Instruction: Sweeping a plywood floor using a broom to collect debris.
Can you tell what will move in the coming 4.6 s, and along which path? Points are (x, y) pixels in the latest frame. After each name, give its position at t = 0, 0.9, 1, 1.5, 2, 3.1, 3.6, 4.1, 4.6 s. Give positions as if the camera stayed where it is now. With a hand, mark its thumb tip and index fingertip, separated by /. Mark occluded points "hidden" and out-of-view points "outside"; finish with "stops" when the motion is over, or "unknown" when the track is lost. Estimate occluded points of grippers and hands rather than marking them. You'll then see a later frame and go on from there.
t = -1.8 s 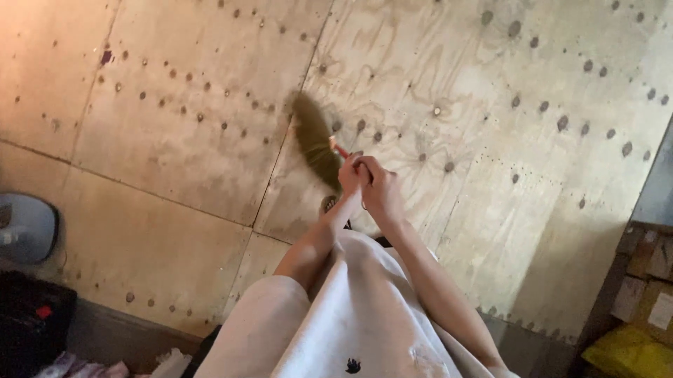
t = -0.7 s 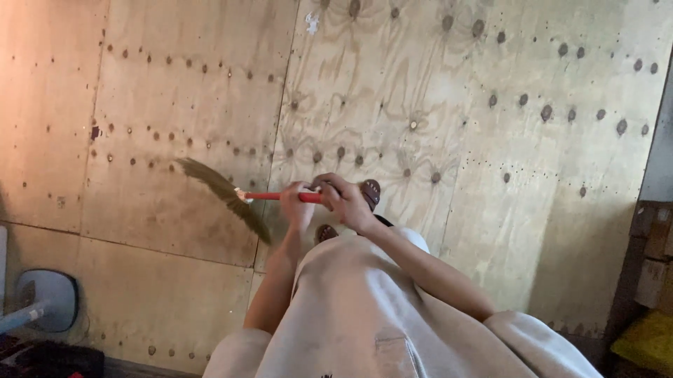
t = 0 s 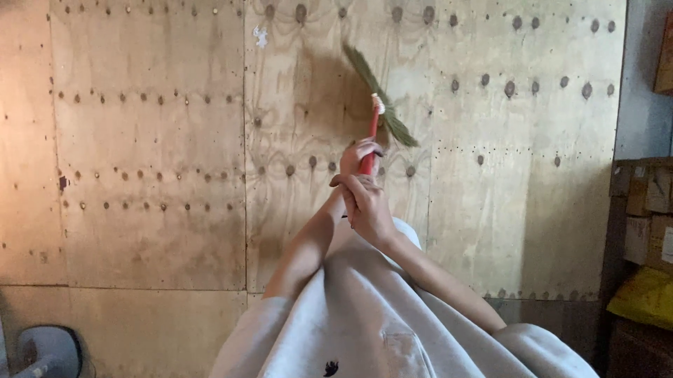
grass broom with red handle: (375, 112) (279, 190) (300, 166) (313, 103) (107, 192) (137, 82) (49, 140) (126, 71) outside
left hand: (381, 156)/(379, 158) (329, 180)/(326, 177) (355, 164)/(350, 160) (348, 145)/(350, 146) (211, 169)/(209, 163) (213, 123)/(222, 120) (159, 150)/(159, 145) (207, 94)/(207, 82) (305, 26)/(307, 30)
right hand: (344, 183)/(332, 182) (323, 173)/(315, 169) (349, 160)/(339, 158) (302, 181)/(289, 187) (156, 163)/(150, 177) (82, 147)/(78, 150) (80, 114)/(73, 124) (172, 65)/(159, 62) outside

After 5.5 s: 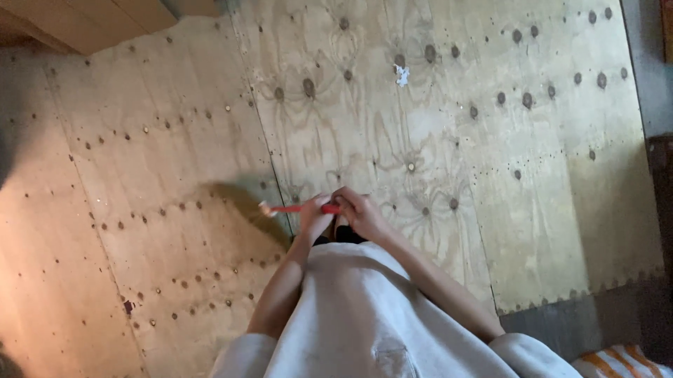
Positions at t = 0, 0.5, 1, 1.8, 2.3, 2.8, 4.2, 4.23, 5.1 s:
grass broom with red handle: (274, 209) (369, 119) (186, 98) (156, 89) (116, 29) (93, 99) (248, 47) (255, 47) outside
left hand: (333, 209)/(338, 200) (381, 161)/(382, 158) (241, 137)/(249, 134) (235, 118)/(236, 100) (203, 83)/(214, 69) (186, 125)/(195, 121) (298, 83)/(296, 87) (303, 85)/(300, 88) (351, 29)/(353, 29)
right hand: (341, 199)/(334, 200) (354, 195)/(342, 193) (215, 164)/(190, 169) (172, 84)/(163, 89) (82, 3)/(75, 17) (144, 73)/(141, 78) (305, 41)/(300, 41) (309, 44)/(304, 42) outside

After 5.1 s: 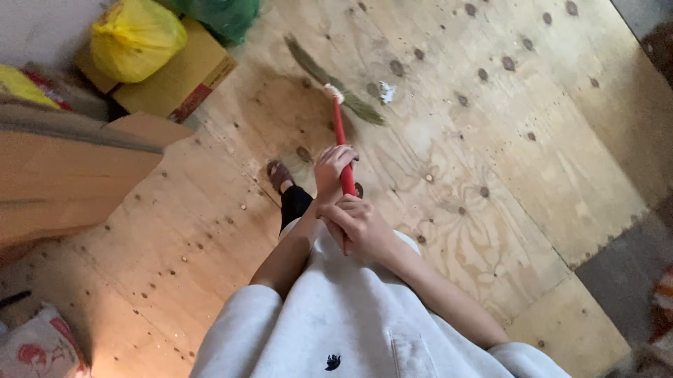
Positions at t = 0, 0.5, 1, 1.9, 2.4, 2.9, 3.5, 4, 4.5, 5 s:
grass broom with red handle: (336, 104) (137, 181) (166, 140) (159, 110) (257, 54) (186, 18) (266, 5) outside outside outside
left hand: (355, 159)/(358, 160) (221, 167)/(218, 166) (249, 144)/(250, 148) (242, 127)/(244, 126) (312, 110)/(313, 108) (282, 85)/(287, 76) (339, 70)/(342, 65) (386, 30)/(386, 28) (313, 32)/(316, 26) (379, 46)/(386, 46)
right hand: (325, 215)/(323, 222) (183, 160)/(177, 166) (229, 125)/(224, 123) (204, 87)/(200, 94) (258, 86)/(253, 86) (269, 26)/(257, 21) (352, 1)/outside outside outside outside

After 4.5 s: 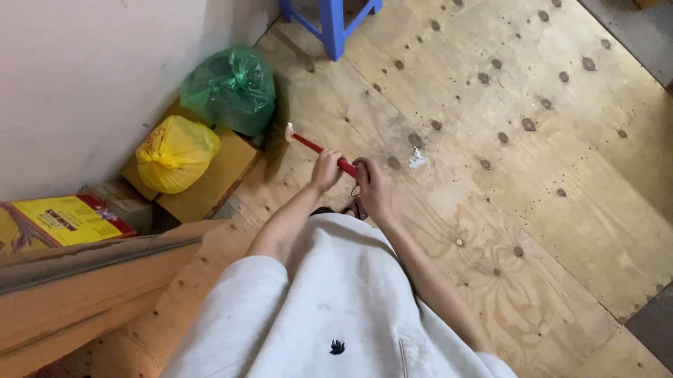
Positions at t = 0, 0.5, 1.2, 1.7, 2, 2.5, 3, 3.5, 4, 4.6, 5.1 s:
grass broom with red handle: (297, 138) (391, 150) outside outside outside (368, 3) (326, 40) (462, 69) (443, 164) (444, 200) (508, 95)
white paper scrap: (417, 159) (417, 159) (417, 159) (417, 159) (417, 159) (417, 159) (417, 159) (417, 159) (417, 159) (417, 159) (541, 45)
left hand: (345, 169)/(347, 165) (410, 185)/(417, 186) (342, 60)/(342, 53) (323, 55)/(326, 60) (353, 76)/(351, 86) (376, 104)/(384, 106) (351, 115)/(354, 112) (426, 140)/(432, 137) (396, 272)/(397, 271) (365, 221)/(370, 232) (413, 181)/(419, 185)
right hand: (361, 166)/(356, 163) (421, 168)/(413, 166) outside outside outside (399, 18)/(393, 12) (392, 74)/(385, 74) (439, 86)/(435, 82) (457, 318)/(445, 307) (407, 222)/(419, 220) (462, 184)/(478, 185)

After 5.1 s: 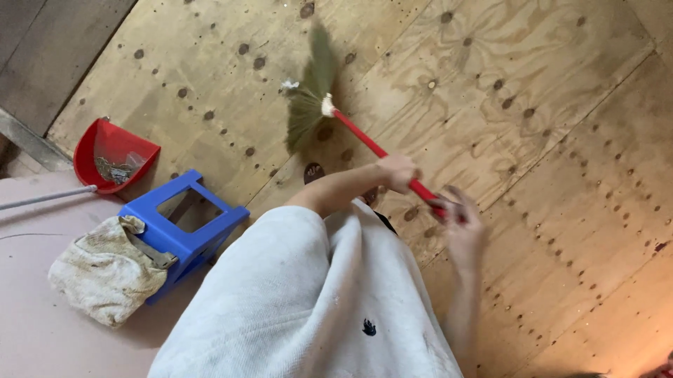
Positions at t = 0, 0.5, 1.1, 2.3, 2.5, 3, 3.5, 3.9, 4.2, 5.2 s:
grass broom with red handle: (338, 114) (419, 136) (280, 98) (394, 71) (426, 58) outside outside outside outside outside
white paper scrap: (290, 85) (247, 51) stops
left hand: (411, 193)/(414, 185) (457, 205)/(459, 201) (374, 171)/(376, 168) (433, 131)/(432, 127) (476, 135)/(476, 130) (581, 90)/(579, 85) (504, 18)/(501, 13) (547, 3)/outside outside outside
right hand: (453, 204)/(454, 188) (461, 203)/(460, 176) (411, 174)/(402, 159) (512, 109)/(498, 99) (581, 127)/(570, 116) (652, 60)/(648, 41) outside outside outside outside

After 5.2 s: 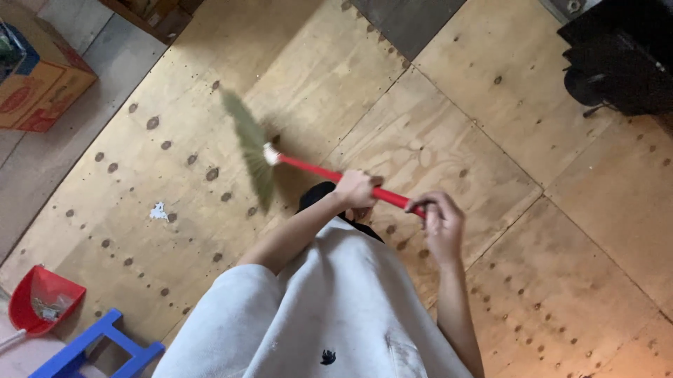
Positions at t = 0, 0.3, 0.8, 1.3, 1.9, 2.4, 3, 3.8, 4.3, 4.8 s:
grass broom with red handle: (282, 159) (380, 81) (299, 49) (202, 91) outside outside outside outside outside outside
left hand: (377, 203)/(374, 190) (449, 147)/(445, 141) (366, 92)/(355, 88) (306, 98)/(309, 98) outside (335, 19)/(333, 20) outside outside outside outside
right hand: (428, 202)/(412, 205) (471, 152)/(451, 162) (352, 66)/(338, 62) (325, 45)/(311, 48) outside outside outside outside outside outside

